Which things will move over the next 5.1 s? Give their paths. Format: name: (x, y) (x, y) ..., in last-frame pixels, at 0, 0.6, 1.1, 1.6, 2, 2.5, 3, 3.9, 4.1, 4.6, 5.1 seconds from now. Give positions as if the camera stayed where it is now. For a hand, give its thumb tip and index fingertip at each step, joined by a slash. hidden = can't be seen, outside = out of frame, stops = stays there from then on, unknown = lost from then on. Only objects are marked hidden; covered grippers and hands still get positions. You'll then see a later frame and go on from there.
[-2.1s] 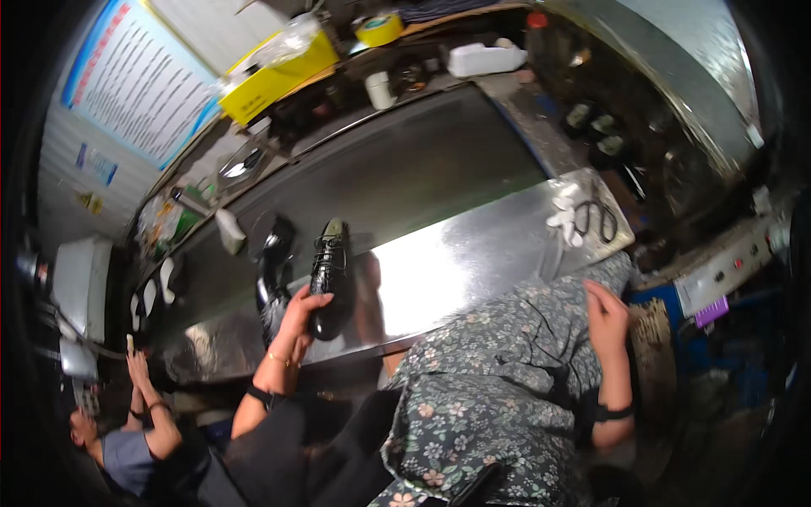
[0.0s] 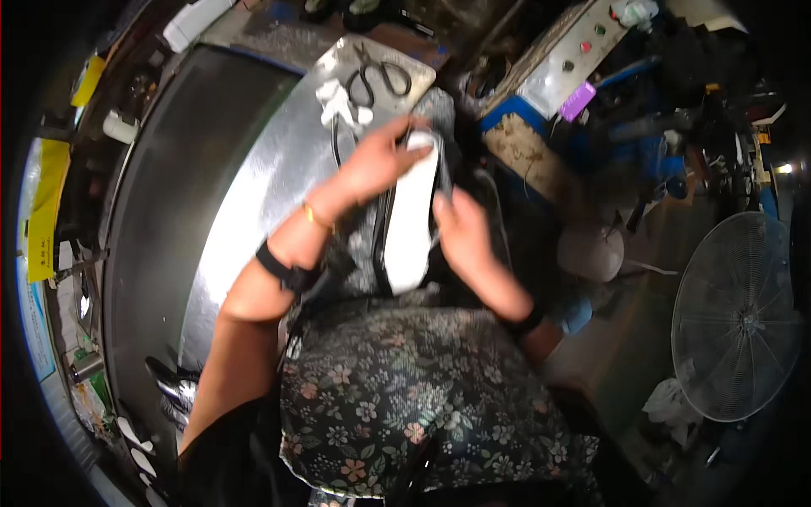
black leather lace-up shoe: (409, 215) (414, 227) (422, 214) (394, 210) (324, 139) (302, 168) (302, 168) (320, 144) (314, 142) (477, 96) (718, 141)
black leather lace-up shoe: hidden (711, 156) (711, 156) (711, 156) (711, 156) (716, 143) (415, 209) (488, 159) (439, 43) (410, 21) (410, 21)
left hand: (431, 148)/(429, 126) (417, 168)/(421, 151) (406, 143)/(420, 142) (386, 231)/(356, 190) (308, 201)/(289, 164) (349, 229)/(346, 209) (407, 116)/(427, 134) (331, 167)/(293, 122) (316, 158)/(288, 126) (399, 173)/(391, 129) (359, 217)/(361, 200)
right hand: (430, 187)/(431, 177) (437, 191)/(417, 204) (434, 201)/(441, 179) (406, 196)/(419, 173) (545, 114)/(532, 104) (693, 149)/(721, 141) (464, 169)/(469, 134) (568, 162)/(539, 143) (464, 46)/(467, 29) (503, 161)/(513, 104) (705, 155)/(720, 141)

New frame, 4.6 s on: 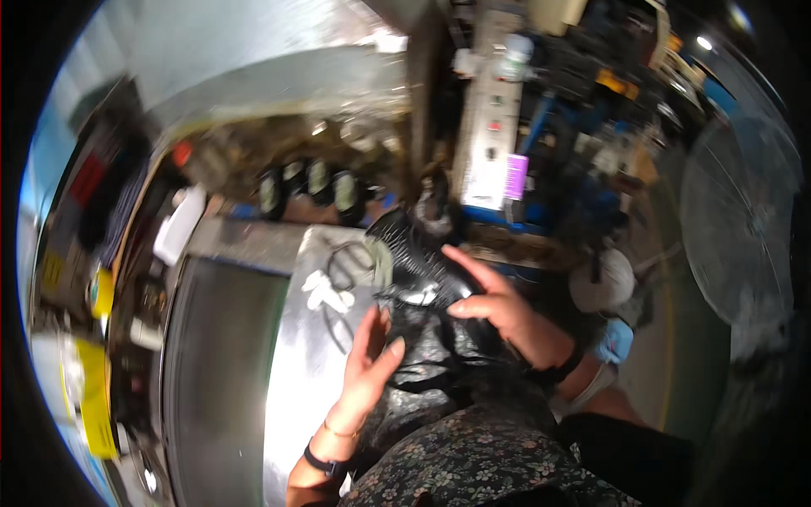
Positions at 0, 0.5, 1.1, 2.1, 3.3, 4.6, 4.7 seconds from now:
black leather lace-up shoe: (418, 269) (640, 128) (631, 128) hidden hidden (637, 148) (637, 148)
black leather lace-up shoe: outside outside outside outside (439, 388) (426, 362) (426, 360)
left hand: (390, 350)/(371, 315) (379, 383)/(376, 368) (477, 399)/(491, 374) (211, 482)/(192, 473) (431, 308)/(444, 305) (412, 324)/(405, 303) (385, 312)/(398, 295)
right hand: (459, 310)/(450, 254) (634, 150)/(640, 123) (613, 151)/(617, 123) (595, 124)/(590, 108) (438, 326)/(433, 312) (431, 347)/(430, 320) (431, 349)/(431, 321)

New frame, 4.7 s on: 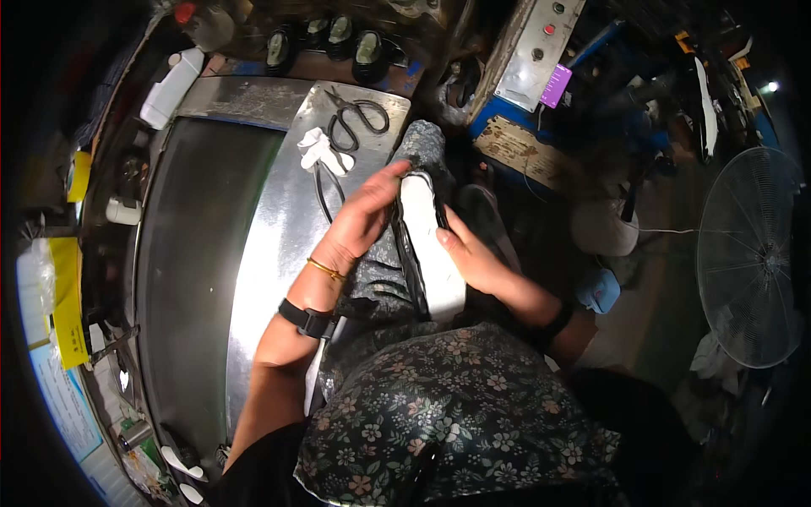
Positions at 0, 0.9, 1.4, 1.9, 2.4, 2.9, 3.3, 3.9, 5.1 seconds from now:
black leather lace-up shoe: (705, 112) (705, 112) (697, 92) (447, 270) (221, 139) (242, 49) (254, 47) stops
black leather lace-up shoe: (430, 245) (355, 205) (290, 233) (290, 233) (290, 233) (290, 233) (290, 233) (273, 226) (692, 88)
left hand: (390, 179)/(409, 164) (352, 265)/(361, 250) (318, 307)/(272, 269) (353, 234)/(437, 269) (215, 150)/(217, 137) (250, 61)/(237, 47) (258, 59)/(242, 50) (267, 206)/(258, 194) (426, 273)/(428, 246)
right hand: (434, 235)/(438, 203) (408, 191)/(400, 160) (682, 118)/(700, 97) (507, 285)/(500, 270) (388, 231)/(377, 219) (379, 229)/(372, 218) (383, 238)/(372, 226) (354, 234)/(343, 209) (670, 113)/(687, 93)

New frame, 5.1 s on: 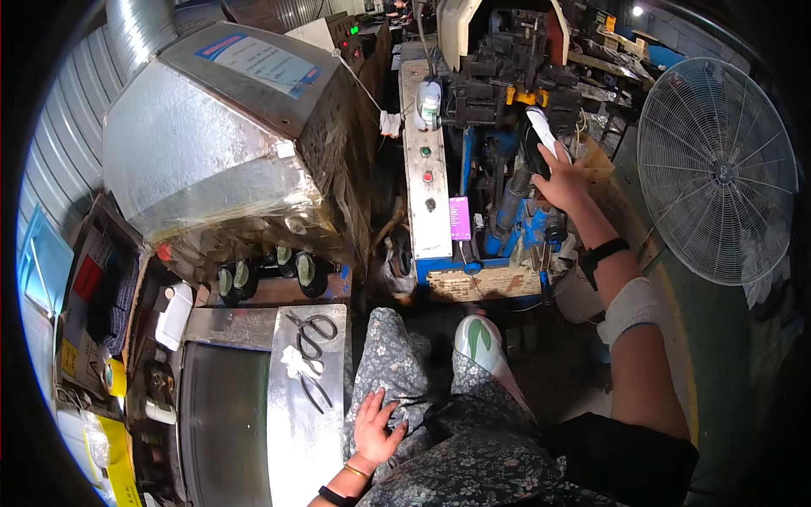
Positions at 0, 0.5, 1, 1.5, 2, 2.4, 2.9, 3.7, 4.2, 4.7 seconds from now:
black leather lace-up shoe: (540, 139) (533, 124) (532, 140) (530, 159) (527, 184) stops
black leather lace-up shoe: outside outside outside outside (297, 441) (394, 422) (388, 416) (390, 417) (386, 413) (383, 407)
left hand: (404, 426)/(396, 406) (392, 430)/(384, 414) outside outside (295, 467)/(319, 449) (367, 358)/(382, 356) (381, 389)/(343, 363) (369, 395)/(357, 375) (372, 387)/(357, 368) (338, 381)/(352, 382)
right hand: (538, 178)/(542, 146) (535, 155)/(534, 127) (502, 178)/(492, 164) (480, 339)/(479, 333) (295, 400)/(271, 372) (367, 394)/(360, 378) (370, 381)/(359, 365) (395, 381)/(381, 392) (382, 388)/(391, 382) (379, 396)/(388, 381)

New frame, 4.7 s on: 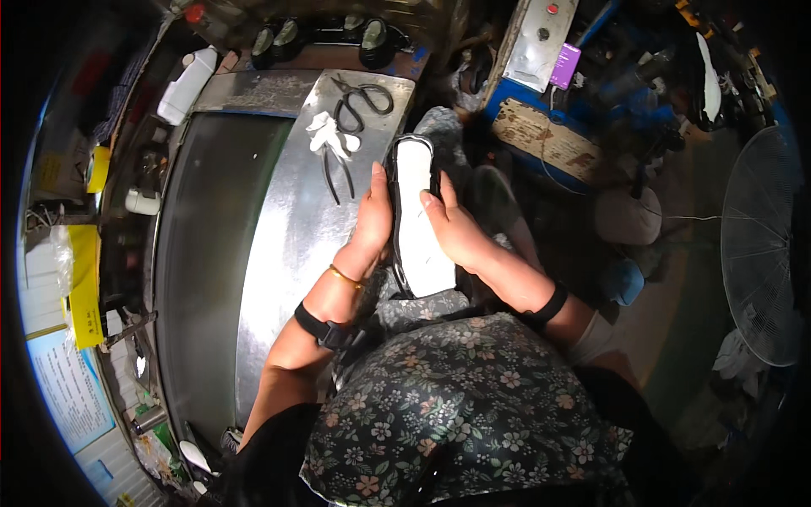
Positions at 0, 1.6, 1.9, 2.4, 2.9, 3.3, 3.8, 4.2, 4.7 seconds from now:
black leather lace-up shoe: (419, 218) (444, 272) (449, 273) (451, 271) (465, 265) (474, 261) (468, 263) (464, 247) (476, 264)
metal lasting pliers: (336, 170) (334, 170) (495, 158) (505, 257) (510, 261) (501, 283) (483, 253) (470, 262) (490, 285)
left hand: (375, 167)/(389, 176) (411, 271)/(404, 268) (423, 265)/(411, 264) (428, 253)/(418, 251) (452, 258)/(428, 246) (455, 288)/(459, 254) (450, 272)/(443, 250) (435, 258)/(440, 236) (472, 265)/(459, 241)
right hand: (424, 202)/(434, 188) (353, 186)/(357, 186) (503, 214)/(507, 225) (513, 284)/(520, 296) (517, 310)/(527, 291) (526, 321)/(524, 309) (516, 279)/(506, 273) (486, 287)/(497, 281) (519, 318)/(522, 304)

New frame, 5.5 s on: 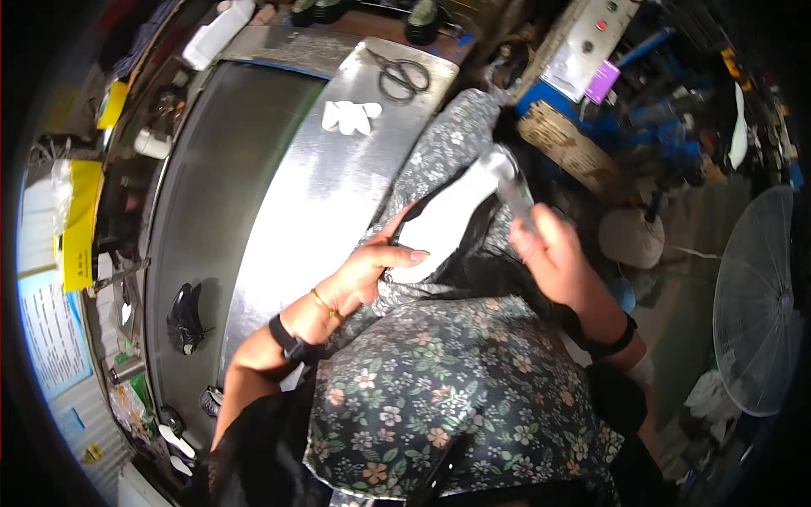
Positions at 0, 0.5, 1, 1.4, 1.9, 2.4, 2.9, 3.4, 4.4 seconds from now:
black leather lace-up shoe: (736, 127) (736, 127) (730, 99) (729, 99) (465, 207) (330, 14) (352, 9) (352, 9) (343, 7)
black leather lace-up shoe: (450, 218) (317, 164) (335, 154) (335, 154) (335, 154) (325, 147) (356, 110) (727, 96) (715, 86)
metal lasting pliers: (514, 196) (371, 132) (366, 126) stops
left hand: (425, 260)/(422, 204) (371, 262)/(369, 228) outside (578, 309)/(627, 243) (437, 245)/(422, 166) (339, 143)/(291, 128) (336, 127)/(331, 110) (398, 219)/(396, 196) (368, 34)/(339, 10)
right hand: (506, 233)/(519, 232) (401, 155)/(395, 135) (698, 110)/(712, 98) (702, 124)/(734, 115) (501, 221)/(476, 181) (350, 27)/(368, 13) (383, 154)/(391, 103) (714, 114)/(730, 97) (709, 95)/(719, 78)

